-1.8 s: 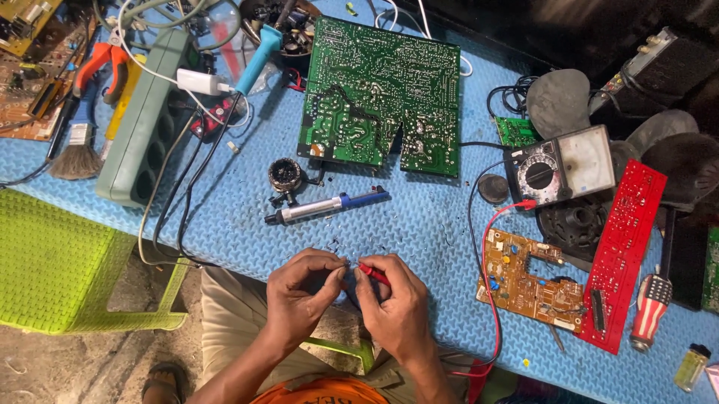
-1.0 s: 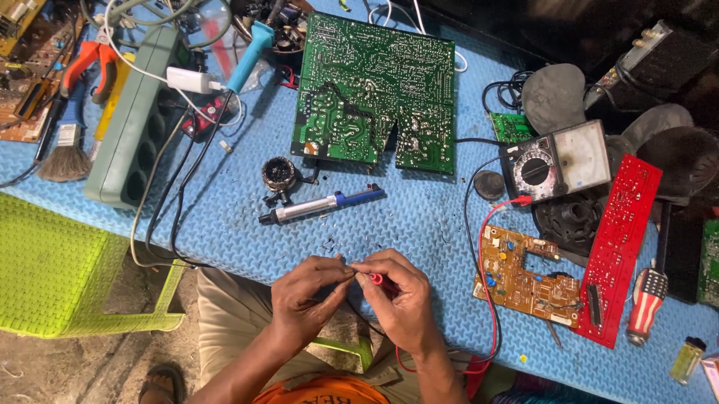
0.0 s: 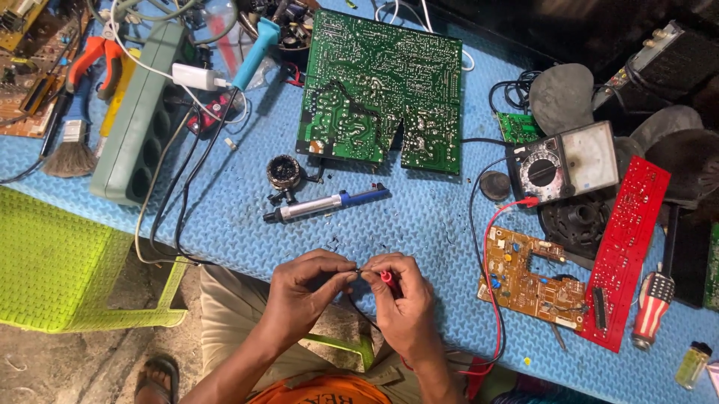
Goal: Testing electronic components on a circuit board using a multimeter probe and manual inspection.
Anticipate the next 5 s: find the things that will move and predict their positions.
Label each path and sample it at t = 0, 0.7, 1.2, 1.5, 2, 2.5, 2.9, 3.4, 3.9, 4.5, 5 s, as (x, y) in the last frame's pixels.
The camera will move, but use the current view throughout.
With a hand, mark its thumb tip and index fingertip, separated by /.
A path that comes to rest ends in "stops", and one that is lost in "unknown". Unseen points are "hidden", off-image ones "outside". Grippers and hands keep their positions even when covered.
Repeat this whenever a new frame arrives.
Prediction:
red multimeter probe: (386, 277) (386, 286) (361, 271) (365, 273) (371, 276) (378, 279) (390, 257) (336, 258) (334, 259) (370, 273) (368, 279)
black multimeter lead: (349, 294) (350, 292) (344, 285) (345, 283) (344, 280) (350, 288) (329, 277) (319, 273) (317, 273) (330, 279) (333, 289)
tiny electronic component: (357, 270) (357, 270) (347, 260) (346, 259) (349, 261) (355, 265) (376, 241) (323, 247) (323, 247) (347, 252) (339, 260)
left hand: (352, 277)/(355, 270) (352, 272)/(353, 271) (342, 266)/(344, 262) (341, 265)/(341, 264) (338, 267)/(339, 264) (348, 271)/(347, 267) (321, 255)/(324, 251) (314, 253)/(313, 245) (310, 250)/(309, 242) (324, 259)/(327, 254) (334, 266)/(337, 257)
right hand: (368, 275)/(375, 270) (363, 276)/(372, 269) (361, 276)/(353, 255) (362, 275)/(352, 259) (365, 277)/(357, 261) (362, 274)/(362, 269) (385, 255)/(384, 239) (331, 263)/(328, 239) (330, 262)/(328, 252) (351, 265)/(352, 259) (347, 269)/(348, 264)

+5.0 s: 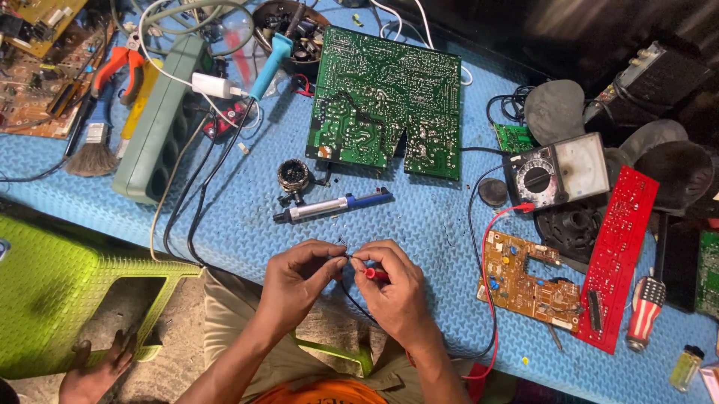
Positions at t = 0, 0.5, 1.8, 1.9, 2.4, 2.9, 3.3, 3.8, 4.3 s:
red multimeter probe: (375, 274) (373, 274) hidden hidden hidden (373, 281) (372, 275) (379, 276) (362, 283)
left hand: (343, 262)/(346, 254) (343, 262)/(346, 258) (341, 259)/(343, 262) (339, 260)/(341, 260) (338, 260)/(340, 261) (335, 265)/(335, 265) (338, 277)/(336, 272) (336, 272)/(339, 267) (339, 272)/(344, 264)
right hand: (356, 264)/(357, 260) (354, 266)/(355, 260) (365, 274)/(356, 255) (366, 274)/(356, 254) (367, 273)/(359, 253) (354, 273)/(351, 275) (349, 272)/(343, 278) (356, 269)/(351, 274) (348, 275)/(355, 264)

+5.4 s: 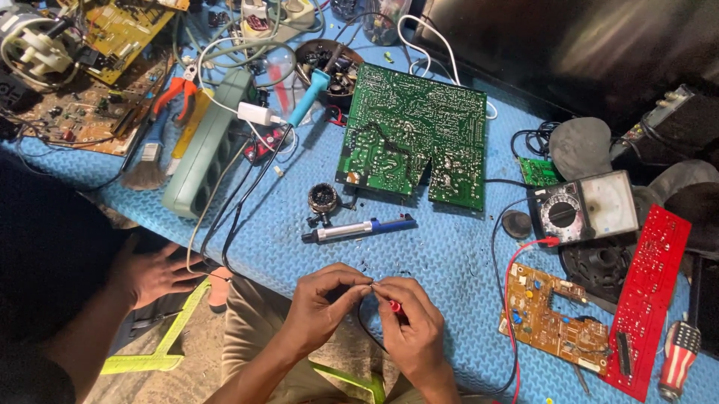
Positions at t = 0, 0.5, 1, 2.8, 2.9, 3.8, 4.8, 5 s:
red multimeter probe: (395, 306) (396, 308) hidden hidden hidden (425, 276) stops
tiny electronic component: (372, 284) (375, 284) hidden hidden hidden (370, 264) stops
black plastic fan housing: (702, 219) (702, 219) (702, 219) (702, 219) (702, 219) outside outside outside
left hand: (367, 289)/(372, 283) (369, 288)/(371, 285) (353, 281)/(353, 281) unknown
right hand: (379, 298)/(376, 289) (379, 294)/(381, 288) (395, 303)/(386, 277) (437, 281)/(432, 257) (430, 275)/(444, 248) outside outside outside

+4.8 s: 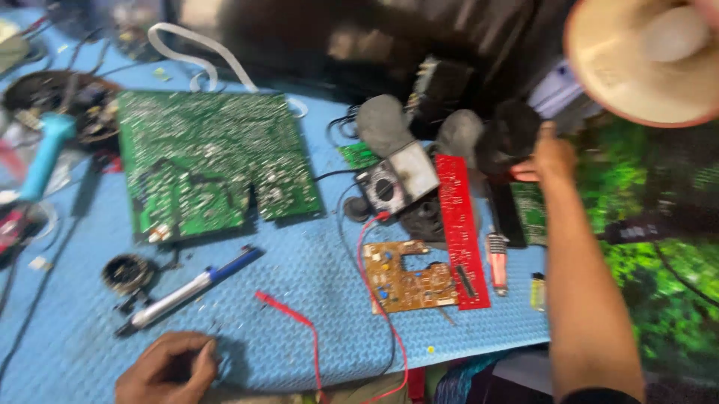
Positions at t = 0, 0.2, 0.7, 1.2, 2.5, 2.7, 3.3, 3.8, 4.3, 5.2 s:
red multimeter probe: (283, 309) (283, 309) (283, 309) (298, 294) (263, 322) (277, 312) (277, 364) (303, 351) (304, 355) (303, 359)
black multimeter lead: (220, 373) (220, 370) (222, 383) (252, 385) (200, 388) (208, 386) (237, 378) (263, 367) stops
tiny electronic component: (217, 328) (217, 328) (217, 328) (217, 328) (217, 328) (217, 328) (242, 340) (228, 331) (224, 317) (224, 319)
black plastic fan housing: (511, 137) (511, 141) (492, 169) stops
left hand: (214, 343)/(210, 343) (211, 348)/(211, 346) (215, 346)/(215, 344) (255, 337)/(256, 331) (186, 362)/(187, 354) (191, 363)/(193, 355) (232, 351)/(236, 348) (220, 345)/(216, 332) (217, 327)/(220, 318) (216, 331)/(214, 325)
right hand: (548, 120)/(534, 145) (550, 131)/(536, 159) (415, 252)/(410, 235) (301, 311)/(300, 288) (265, 327)/(268, 319) (277, 319)/(273, 309) (239, 372)/(238, 357) (258, 352)/(257, 345) stops

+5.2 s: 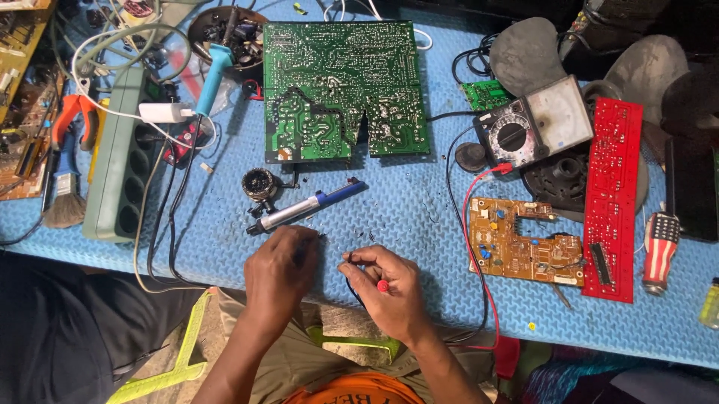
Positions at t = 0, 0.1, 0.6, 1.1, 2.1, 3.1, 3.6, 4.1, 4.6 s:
red multimeter probe: (383, 286) (382, 286) (381, 286) (380, 286) (384, 274) (400, 271) (397, 275) (397, 274) (389, 278)
tiny electronic component: (322, 236) (320, 236) (323, 234) (324, 235) (340, 257) (345, 262) (343, 263) (341, 262) (328, 257)
left hand: (314, 243)/(313, 237) (307, 246)/(310, 237) (318, 241)/(316, 233) (323, 240)/(316, 236) (339, 270)/(334, 260) (339, 279)/(338, 267) (337, 272)/(338, 264) (337, 272)/(336, 264) (316, 264)/(319, 260)

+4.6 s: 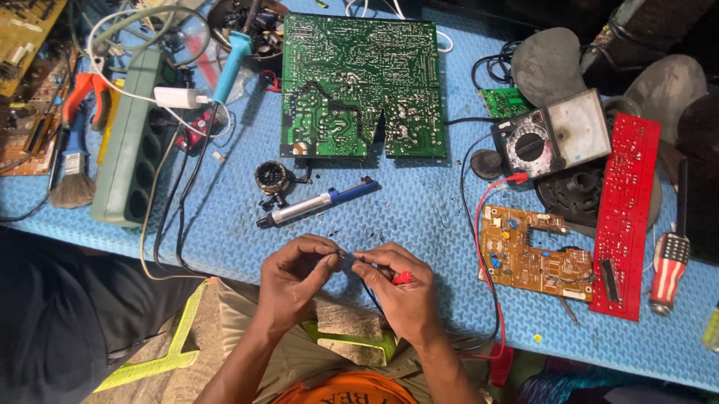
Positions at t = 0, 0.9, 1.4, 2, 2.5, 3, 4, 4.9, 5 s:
red multimeter probe: (402, 278) (389, 287) (391, 285) (387, 286) (387, 286) (385, 270) (361, 266) (392, 281) (392, 282)
black multimeter lead: (365, 285) (353, 281) (353, 278) (351, 278) (349, 279) (346, 278) (342, 274) (347, 285) (347, 287)
left hand: (331, 260)/(333, 255) (338, 263)/(341, 256) (341, 262)/(345, 256) (341, 265)/(344, 258) (341, 264)/(345, 257) (336, 257)/(341, 254) (332, 256)/(333, 256) (338, 269)/(344, 265) (339, 269)/(344, 267)
right hand: (356, 267)/(354, 256) (345, 275)/(350, 269) (349, 270)/(351, 260) (346, 272)/(347, 262) (348, 270)/(347, 262) (370, 268)/(360, 236) (353, 266)/(343, 248) (355, 274)/(354, 267) (351, 276)/(351, 268)

